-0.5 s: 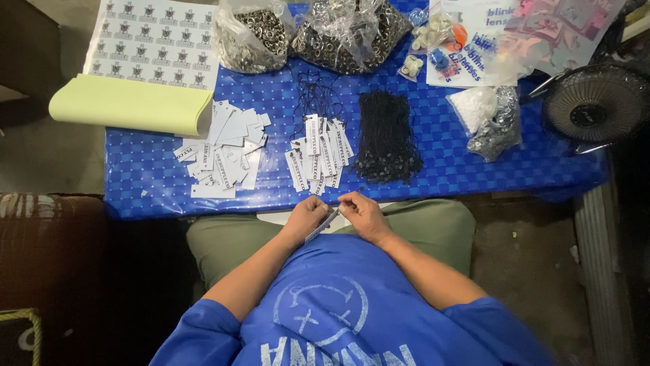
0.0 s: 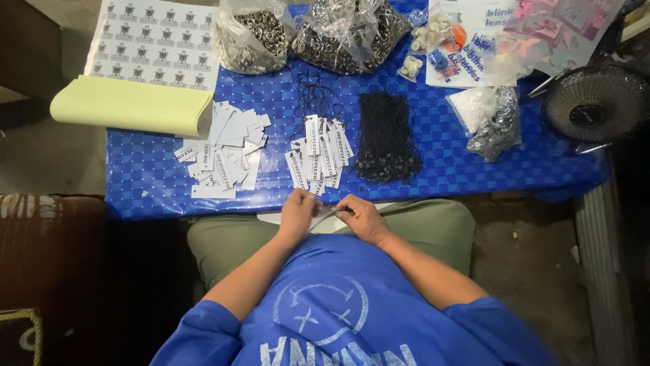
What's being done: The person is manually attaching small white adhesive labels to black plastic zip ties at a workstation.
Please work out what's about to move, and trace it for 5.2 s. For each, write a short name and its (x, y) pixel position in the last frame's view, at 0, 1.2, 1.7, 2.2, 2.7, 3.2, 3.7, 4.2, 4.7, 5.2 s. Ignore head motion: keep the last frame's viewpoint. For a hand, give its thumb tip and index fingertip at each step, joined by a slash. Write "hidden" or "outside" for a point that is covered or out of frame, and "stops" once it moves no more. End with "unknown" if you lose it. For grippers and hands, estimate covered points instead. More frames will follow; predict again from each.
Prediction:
white printed tag with black string: (324, 218) (329, 223) (345, 208) (359, 194) (350, 191) (348, 187) (343, 196) (350, 189) (348, 187) (328, 89)
left hand: (311, 197)/(315, 200) (334, 206)/(339, 200) (317, 186)/(318, 175) (289, 182)/(291, 174) (268, 177)/(267, 166) (256, 186)/(252, 178) (257, 195)/(254, 188) (268, 205)/(266, 195) (280, 211)/(284, 204) (280, 204)/(282, 204)
right hand: (336, 212)/(337, 210) (325, 229)/(328, 214) (328, 220)/(326, 218) (341, 217)/(332, 209) (354, 193)/(353, 186) (353, 191)/(351, 200) (352, 201)/(352, 195) (365, 191)/(363, 185) (370, 184)/(361, 179) (341, 117)/(344, 90)

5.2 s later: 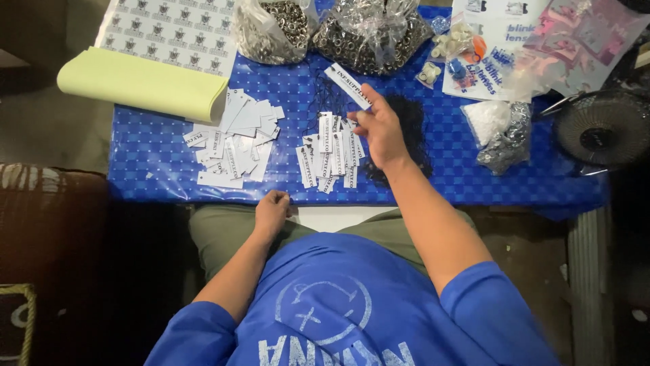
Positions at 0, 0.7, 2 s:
white printed tag with black string: (348, 86) (346, 115) (327, 133)
right hand: (359, 116)/(364, 89) (344, 138)/(357, 117) (387, 183)/(391, 175)

